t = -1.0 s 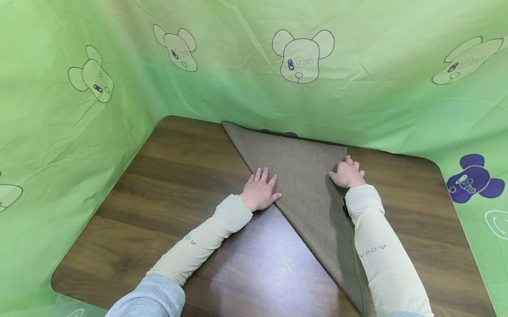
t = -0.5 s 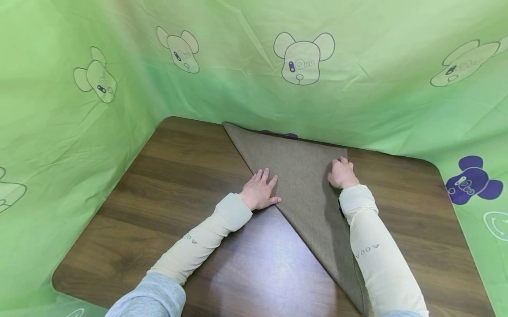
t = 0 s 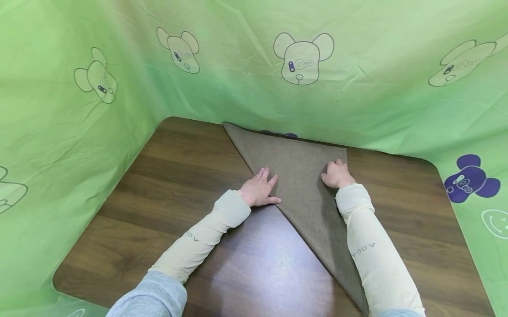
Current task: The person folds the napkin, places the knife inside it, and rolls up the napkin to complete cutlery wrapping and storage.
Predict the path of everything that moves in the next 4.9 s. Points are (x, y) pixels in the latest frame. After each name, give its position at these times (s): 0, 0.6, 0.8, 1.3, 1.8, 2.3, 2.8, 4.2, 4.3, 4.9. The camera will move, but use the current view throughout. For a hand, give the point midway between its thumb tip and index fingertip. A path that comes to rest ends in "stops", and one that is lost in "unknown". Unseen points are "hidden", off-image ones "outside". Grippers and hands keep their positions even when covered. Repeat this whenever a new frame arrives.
brown cloth napkin: (306, 184) (306, 184) (306, 184) (306, 184) (306, 184) (306, 184) (303, 185) (296, 187) (294, 188) (285, 192)
right hand: (334, 170) (332, 172) (329, 176) (315, 202) (315, 212) (314, 213) (314, 213) (311, 218) (311, 218) (305, 222)

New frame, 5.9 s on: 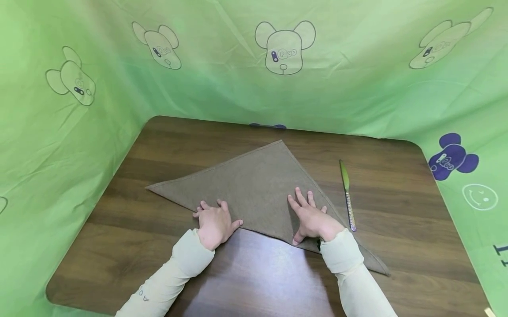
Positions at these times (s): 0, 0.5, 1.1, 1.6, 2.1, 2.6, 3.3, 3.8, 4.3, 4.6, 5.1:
left hand: (234, 212) (222, 216) (195, 203) (190, 200) (184, 200) (183, 203) (178, 201) (175, 201) (194, 206) (203, 210) (205, 212)
right hand: (297, 220) (299, 223) (307, 228) unknown

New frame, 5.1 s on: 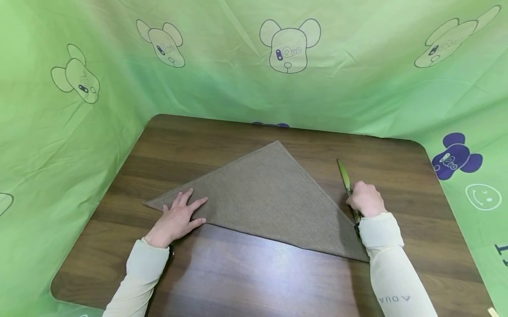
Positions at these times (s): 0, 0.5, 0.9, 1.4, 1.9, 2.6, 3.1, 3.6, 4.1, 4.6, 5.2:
iridescent table knife: (349, 192) (350, 191) (350, 191) (353, 191) (355, 190) (357, 189) (355, 189) (349, 185) (342, 184) (332, 182) (317, 186)
right hand: (360, 202) (362, 201) (359, 201) (362, 199) (362, 197) (364, 199) (364, 198) (358, 195) (352, 193) (345, 193) (332, 194)

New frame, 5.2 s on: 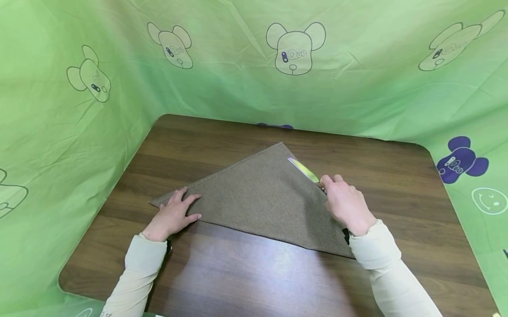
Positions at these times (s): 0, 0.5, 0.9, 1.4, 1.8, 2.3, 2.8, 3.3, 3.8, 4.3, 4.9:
iridescent table knife: (320, 185) (306, 191) (294, 196) (283, 199) (276, 204) (270, 216) (269, 224) (268, 226) stops
right hand: (335, 195) (319, 198) (307, 201) (295, 204) (287, 209) (282, 220) (280, 227) (281, 230) stops

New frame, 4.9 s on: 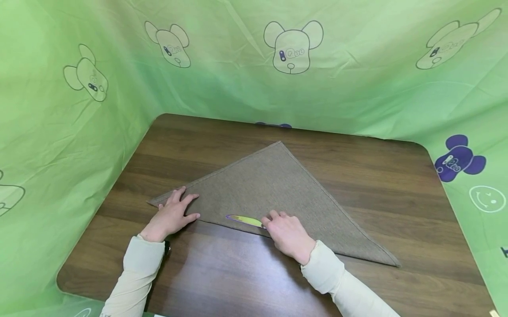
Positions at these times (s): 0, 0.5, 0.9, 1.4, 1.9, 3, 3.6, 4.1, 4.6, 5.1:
right hand: (277, 230) (277, 231) (293, 227) (317, 226) (323, 227) (323, 228) unknown

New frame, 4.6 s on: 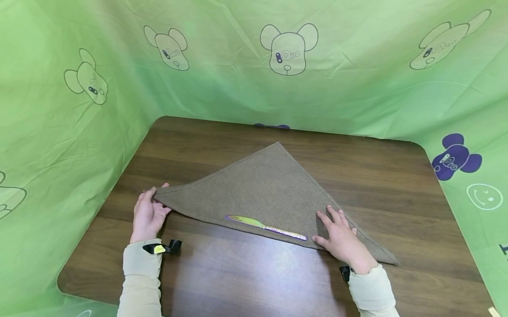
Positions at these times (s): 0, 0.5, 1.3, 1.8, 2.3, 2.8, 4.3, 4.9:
left hand: (154, 187) (156, 187) (160, 180) (160, 178) (158, 178) (172, 176) (218, 182) (245, 189)

